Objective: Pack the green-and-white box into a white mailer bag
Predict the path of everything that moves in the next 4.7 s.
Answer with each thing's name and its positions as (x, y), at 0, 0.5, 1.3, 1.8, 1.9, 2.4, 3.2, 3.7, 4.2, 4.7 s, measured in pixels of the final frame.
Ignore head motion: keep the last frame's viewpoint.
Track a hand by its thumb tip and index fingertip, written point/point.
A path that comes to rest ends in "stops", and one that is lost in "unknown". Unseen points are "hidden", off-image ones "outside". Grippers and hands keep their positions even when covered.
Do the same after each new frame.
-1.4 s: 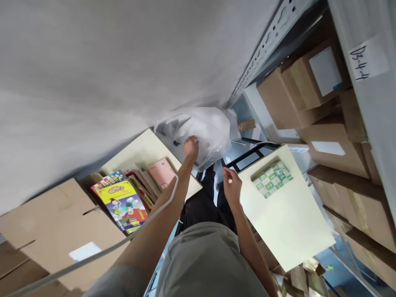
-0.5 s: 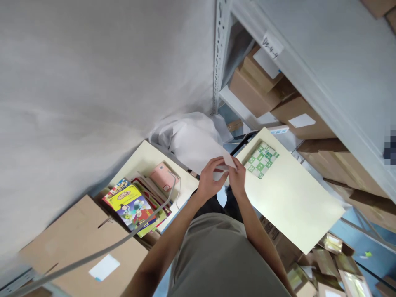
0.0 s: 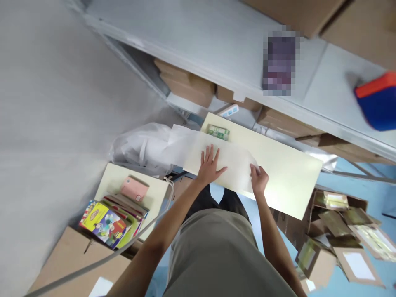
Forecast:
green-and-white checkered box: (217, 134) (217, 134) (217, 134) (217, 134) (217, 134) (216, 141) (265, 176) (269, 178) (265, 175) (265, 175)
white translucent mailer bag: (210, 158) (245, 166) (250, 173) (252, 174) (253, 173) (250, 173) (242, 165) stops
left hand: (227, 167)/(219, 148) (248, 174)/(246, 160) (235, 172)/(236, 149) (217, 153)/(213, 141) (207, 149)/(202, 140) (209, 144)/(206, 147) (261, 181)/(252, 181) (262, 183)/(255, 184) (260, 177)/(252, 179) (260, 178)/(252, 179)
right hand: (252, 164)/(252, 174) (291, 178)/(286, 183) (256, 176)/(264, 167) (229, 165)/(234, 154) (223, 159)/(223, 153) (222, 158)/(222, 155) (277, 185)/(270, 182) (282, 185)/(275, 182) (276, 182)/(271, 180) (283, 186)/(282, 187)

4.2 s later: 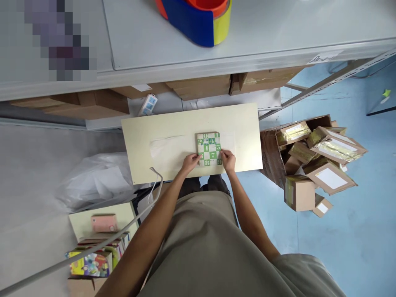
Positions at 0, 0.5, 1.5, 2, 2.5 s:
green-and-white checkered box: (209, 149) (209, 149) (209, 147) (210, 148) (200, 148)
white translucent mailer bag: (192, 149) (193, 151) (186, 151) (188, 151) (183, 150)
left hand: (203, 154)/(200, 160) (203, 156)/(200, 160) (210, 158)/(199, 152) (211, 158)/(210, 154) (202, 166)/(199, 156)
right hand: (221, 151)/(219, 151) (232, 149)/(234, 150) (213, 146)/(213, 146) (213, 135)/(218, 136) (195, 133)/(204, 128)

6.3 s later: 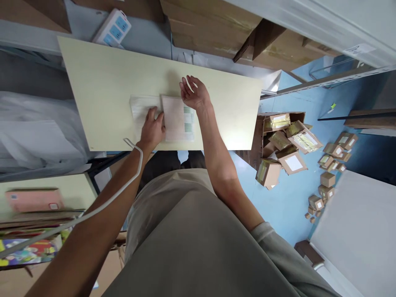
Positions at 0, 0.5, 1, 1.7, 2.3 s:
green-and-white checkered box: (178, 119) (178, 119) (181, 120) (154, 122) (154, 123)
white translucent mailer bag: (164, 118) (162, 118) (167, 120) (149, 121) (148, 123)
left hand: (170, 124)/(168, 113) (174, 123)/(167, 114) (166, 123)/(168, 113) (137, 132)/(140, 118) (133, 136)/(134, 125)
right hand: (185, 69)/(182, 79) (191, 83)/(191, 87) (188, 117)/(193, 116) (130, 122)/(130, 114) (161, 128)/(167, 122)

